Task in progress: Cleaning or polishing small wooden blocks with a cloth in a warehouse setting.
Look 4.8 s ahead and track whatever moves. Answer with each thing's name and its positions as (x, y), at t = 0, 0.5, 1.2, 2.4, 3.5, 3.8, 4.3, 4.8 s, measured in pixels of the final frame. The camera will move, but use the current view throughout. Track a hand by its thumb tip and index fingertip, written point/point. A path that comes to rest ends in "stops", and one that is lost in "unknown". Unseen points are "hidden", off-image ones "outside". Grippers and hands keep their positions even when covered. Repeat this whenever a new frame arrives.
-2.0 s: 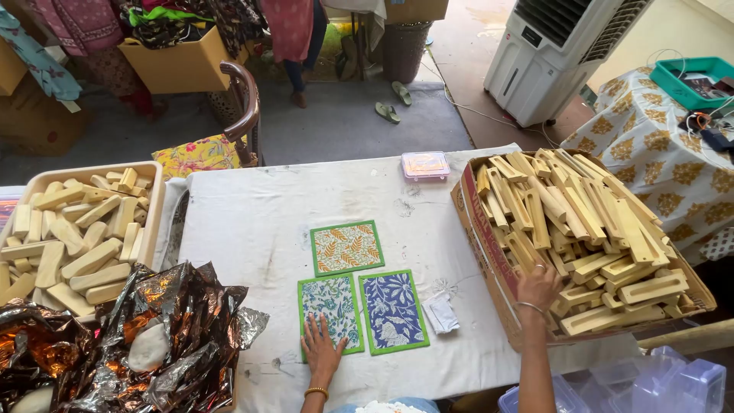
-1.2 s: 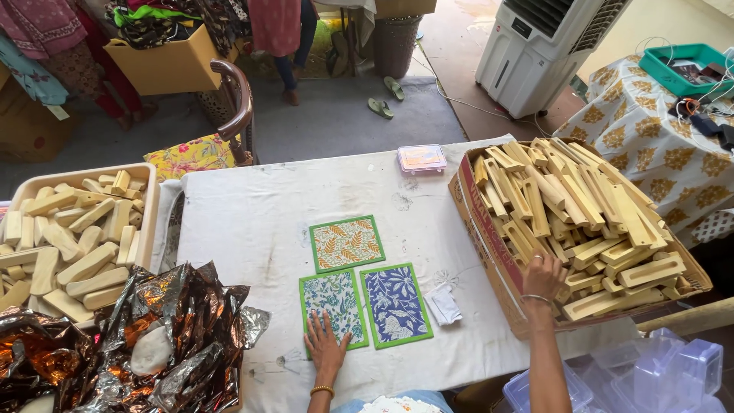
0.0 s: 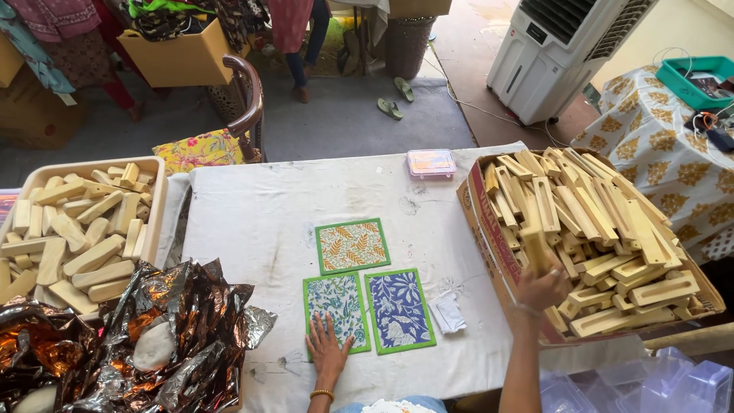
grooved wooden block: (532, 252) (382, 335) (362, 324) (368, 322) (376, 320) stops
grooved wooden block: (539, 248) (417, 311) (406, 295) stops
small white cloth: (447, 312) (447, 312) (447, 312) (378, 322) (364, 334) (379, 323) (369, 331) (364, 336)
left hand: (354, 337)/(326, 313) (354, 331)/(354, 321) stops
right hand: (541, 253)/(547, 258) (405, 320)/(403, 322) (441, 342)/(446, 322) (369, 325)/(368, 321) (367, 333)/(366, 326) (381, 326)/(377, 313) (370, 328)/(373, 322) (358, 340)/(362, 327)

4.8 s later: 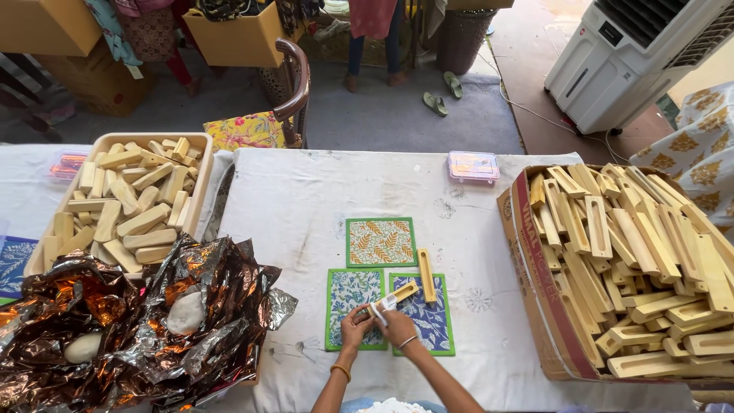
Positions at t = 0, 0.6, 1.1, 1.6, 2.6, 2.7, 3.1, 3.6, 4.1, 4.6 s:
small white cloth: (382, 309) (384, 306) (380, 305) (382, 305) (378, 306) (383, 304) (383, 305) (387, 307) (381, 307) (403, 301)
right hand: (375, 318)/(380, 306) (381, 316)/(381, 306) (391, 308)/(383, 302) (391, 305)/(383, 303) (384, 305)/(381, 303) (390, 303)/(385, 301) (395, 302)/(389, 297) (390, 311)/(392, 302) (386, 303)/(381, 301) (407, 298)/(403, 296)

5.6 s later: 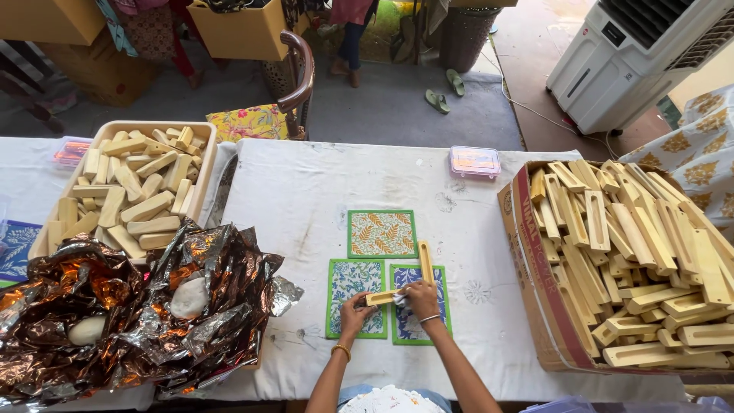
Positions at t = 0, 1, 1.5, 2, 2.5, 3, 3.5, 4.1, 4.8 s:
small white cloth: (400, 297) (376, 303) (375, 303) (404, 279) (401, 282) (375, 297) (379, 291) (393, 288) (391, 290)
left hand: (376, 306)/(371, 291) (372, 306)/(369, 291) (372, 307)/(369, 290) (374, 304)/(368, 289) (374, 305)/(368, 290) (373, 307)/(366, 292) (374, 308)/(367, 293) (373, 308)/(366, 294) (358, 296)/(366, 291)
right hand: (404, 293)/(400, 292) (382, 301)/(379, 298) (382, 300)/(376, 297) (413, 277)/(415, 273) (402, 287)/(412, 284) (383, 309)/(373, 286) (385, 303)/(380, 281) (395, 297)/(393, 276) (389, 296)/(388, 277)

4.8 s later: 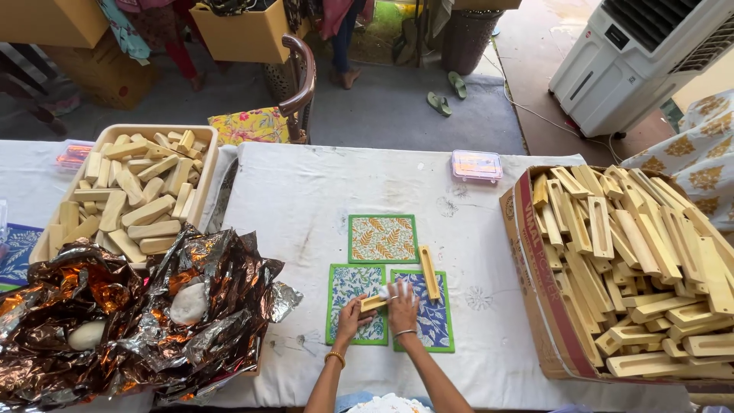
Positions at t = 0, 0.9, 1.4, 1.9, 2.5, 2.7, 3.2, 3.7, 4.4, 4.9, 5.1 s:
small white cloth: (392, 293) (375, 299) (373, 298) (400, 284) (368, 303) (398, 288) (367, 305) (375, 302) (378, 300) (389, 308) (394, 307)
left hand: (359, 297)/(367, 292) (359, 292)/(371, 301) (360, 294)/(370, 293) (371, 301)/(371, 295) (369, 304)/(362, 292) (374, 306)/(369, 295) (370, 305)/(369, 296) (371, 308)/(369, 297) (376, 307)/(374, 298) stops
right hand: (390, 298)/(389, 279) (372, 311)/(365, 291) (374, 308)/(370, 286) (398, 288)/(394, 278) (374, 309)/(363, 293) (401, 292)/(394, 276) (369, 309)/(363, 294) (378, 294)/(384, 283) (383, 294)/(389, 283) (394, 304)/(387, 288) (403, 303)/(396, 290)

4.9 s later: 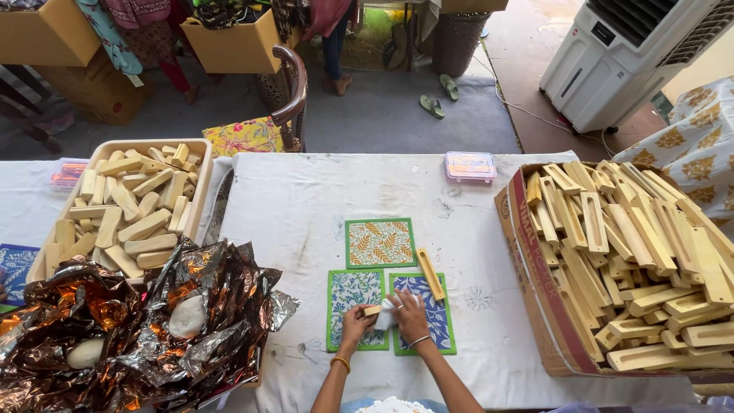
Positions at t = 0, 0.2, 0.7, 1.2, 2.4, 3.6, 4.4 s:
small white cloth: (388, 313) (393, 313) (403, 286) (366, 307) (397, 291) (367, 305) (381, 302)
left hand: (376, 315)/(374, 304) (376, 319)/(373, 305) (366, 302)/(366, 298) (347, 298)/(362, 295) (360, 304)/(361, 294) (352, 301)/(362, 296) (365, 307)/(364, 297)
right hand: (392, 309)/(385, 294) (401, 308)/(393, 295) (410, 286)/(410, 271) (363, 323)/(352, 308) (395, 298)/(388, 283) (370, 317)/(359, 298) (378, 314)/(373, 294)

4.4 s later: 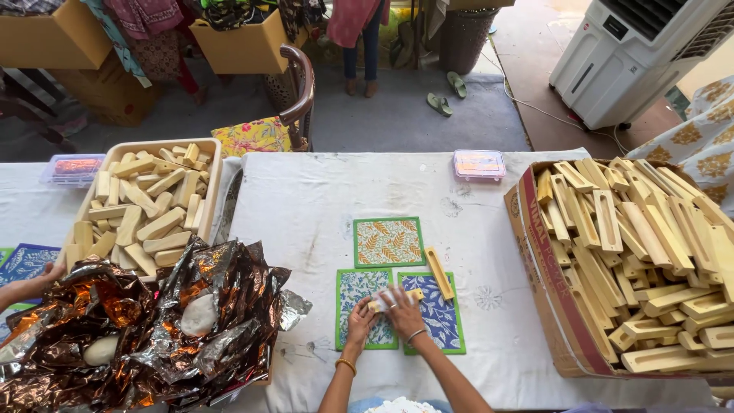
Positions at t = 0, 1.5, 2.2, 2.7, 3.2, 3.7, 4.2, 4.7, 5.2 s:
small white cloth: (388, 298) (385, 299) (405, 282) (389, 297) (366, 304) (400, 289) (396, 295) stops
left hand: (372, 304)/(370, 294) (380, 303)/(380, 298) (381, 308)/(377, 302) (381, 313)/(379, 303) (371, 312)/(370, 310) (374, 303)/(378, 303) (379, 308)/(379, 303) (379, 316)/(367, 289) (379, 316)/(367, 294)
right hand: (385, 310)/(380, 290) (385, 307)/(381, 286) (403, 286)/(406, 272) (395, 306)/(385, 288) (368, 312)/(360, 296) (398, 298)/(393, 281) (401, 302)/(392, 286) (407, 297)/(401, 294) (401, 300)/(396, 296)

